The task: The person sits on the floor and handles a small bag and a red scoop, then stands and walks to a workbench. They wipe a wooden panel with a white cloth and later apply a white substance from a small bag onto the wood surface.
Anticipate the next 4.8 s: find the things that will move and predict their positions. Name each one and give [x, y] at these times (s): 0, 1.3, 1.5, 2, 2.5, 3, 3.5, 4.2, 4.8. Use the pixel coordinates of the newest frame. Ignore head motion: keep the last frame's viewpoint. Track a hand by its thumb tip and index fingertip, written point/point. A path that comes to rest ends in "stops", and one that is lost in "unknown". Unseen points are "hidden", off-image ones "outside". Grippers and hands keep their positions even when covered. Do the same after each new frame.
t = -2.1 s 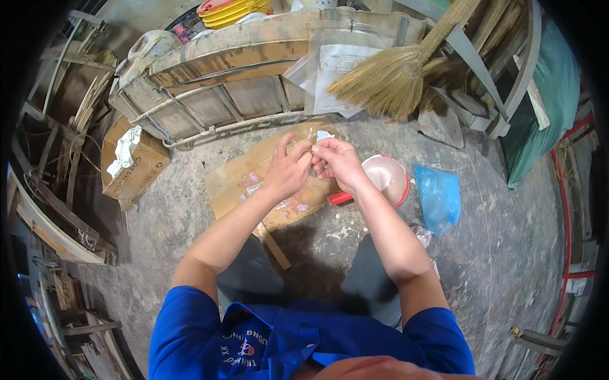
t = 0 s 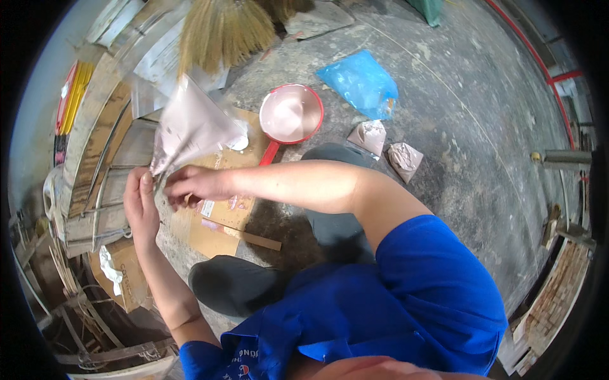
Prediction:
small plastic bag of pinkish putty: [190, 128] hidden hidden [215, 168] [223, 168] [220, 175] [217, 179] [212, 184] [227, 187]
left hand: [145, 183]/[151, 184] [187, 166]/[189, 161] [188, 171]/[190, 168] [184, 163]/[183, 160] [187, 166]/[187, 151] [191, 165]/[199, 153] [185, 164]/[175, 148] [201, 161]/[203, 155] [205, 160]/[207, 158]
right hand: [166, 198]/[169, 201] [196, 170]/[196, 168] [195, 171]/[195, 169] [187, 160]/[195, 159] [185, 173]/[184, 164] [182, 160]/[185, 163] [180, 174]/[182, 172] [198, 157]/[203, 152] [199, 154]/[206, 153]

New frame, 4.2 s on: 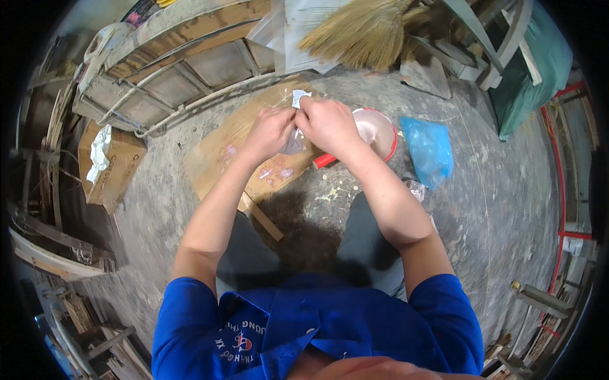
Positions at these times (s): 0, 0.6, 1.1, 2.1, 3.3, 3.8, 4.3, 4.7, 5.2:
small plastic bag of pinkish putty: [294, 143] [304, 156] [294, 163] [282, 127] [289, 134] [290, 140] [286, 120] [296, 135] [289, 132]
left hand: [300, 117]/[304, 114] [303, 120]/[303, 119] [305, 121]/[303, 122] [272, 93]/[283, 87] [291, 98]/[297, 105] [295, 102]/[302, 107] [284, 92]/[290, 97] [295, 99]/[300, 101] [292, 99]/[297, 100]
right hand: [304, 112]/[309, 112] [305, 111]/[309, 115] [305, 109]/[313, 115] [300, 96]/[300, 86] [300, 99]/[298, 91] [305, 99]/[305, 97] [299, 97]/[295, 95] [303, 95]/[301, 88] [301, 95]/[301, 90]

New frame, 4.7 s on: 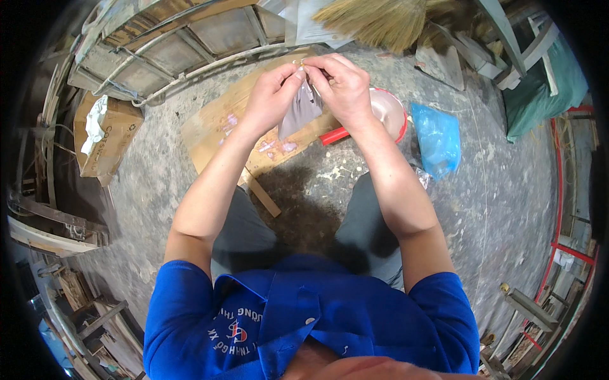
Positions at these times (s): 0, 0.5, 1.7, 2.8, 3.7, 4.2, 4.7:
small plastic bag of pinkish putty: [301, 110] [293, 106] [283, 104] [287, 124] [300, 71] [322, 168] [323, 200]
small plastic bag of pinkish putty: [432, 216] [432, 216] [432, 216] [432, 216] [426, 218] [423, 219] [413, 199]
left hand: [302, 71]/[307, 74] [298, 71]/[303, 73] [282, 57]/[288, 59] [298, 89]/[302, 85] [259, 47]/[282, 44] [332, 131]/[342, 148] [332, 166]/[341, 189]
right hand: [311, 68]/[310, 61] [309, 68]/[309, 62] [299, 79]/[303, 82] [305, 80]/[310, 86] [466, 141]/[465, 135] [425, 193]/[428, 197] [429, 182]/[426, 185]

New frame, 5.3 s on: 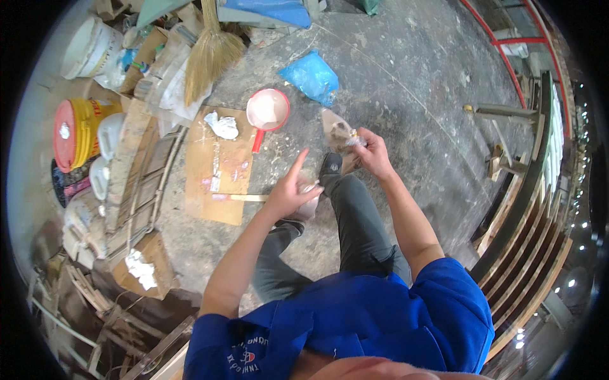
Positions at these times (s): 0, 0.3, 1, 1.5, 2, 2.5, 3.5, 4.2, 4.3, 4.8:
small plastic bag of pinkish putty: [304, 199] [334, 239] [480, 202] [526, 120] [538, 80] [541, 58] hidden [538, 47] [538, 54] hidden
small plastic bag of pinkish putty: [337, 130] [384, 222] hidden hidden hidden hidden hidden hidden hidden hidden
left hand: [317, 191]/[306, 155] [355, 224]/[361, 192] [487, 209]/[489, 192] [516, 153]/[517, 146] [515, 78]/[513, 77] [537, 60]/[533, 56] unknown
right hand: [349, 146]/[349, 145] [369, 219]/[372, 206] [507, 206]/[491, 195] [518, 143]/[511, 152] [530, 74]/[521, 82] [552, 67]/[547, 67] [543, 34]/[540, 31] [539, 48]/[537, 48] [539, 54]/[537, 53] [536, 47]/[535, 48]

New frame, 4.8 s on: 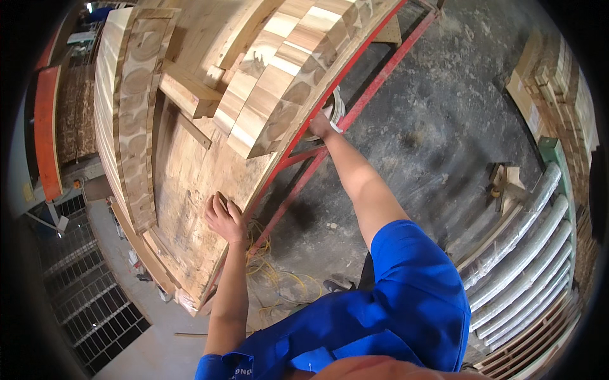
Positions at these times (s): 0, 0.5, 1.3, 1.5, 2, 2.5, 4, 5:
left hand: [230, 201]/[217, 193] [232, 212]/[219, 206] [331, 216]/[325, 216] [356, 146]/[355, 147] [317, 125]/[315, 126] [308, 128]/[308, 127] [307, 131]/[304, 130] [296, 121]/[294, 117]
right hand: [299, 116]/[296, 109] [367, 215]/[368, 215] [395, 219]/[395, 219] [383, 220]/[382, 221] [382, 240]/[382, 239] [393, 221]/[393, 224] [373, 234]/[375, 234] [386, 221]/[385, 221]

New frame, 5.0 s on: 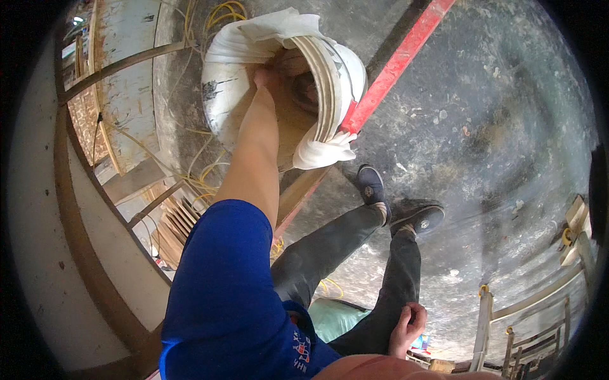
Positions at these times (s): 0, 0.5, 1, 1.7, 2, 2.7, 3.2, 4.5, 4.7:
left hand: [288, 81]/[287, 73] [307, 90]/[294, 94] [310, 119]/[307, 122] outside unknown
right hand: [408, 310]/[408, 308] [394, 306]/[395, 305] [396, 313]/[396, 311] outside outside outside outside outside outside

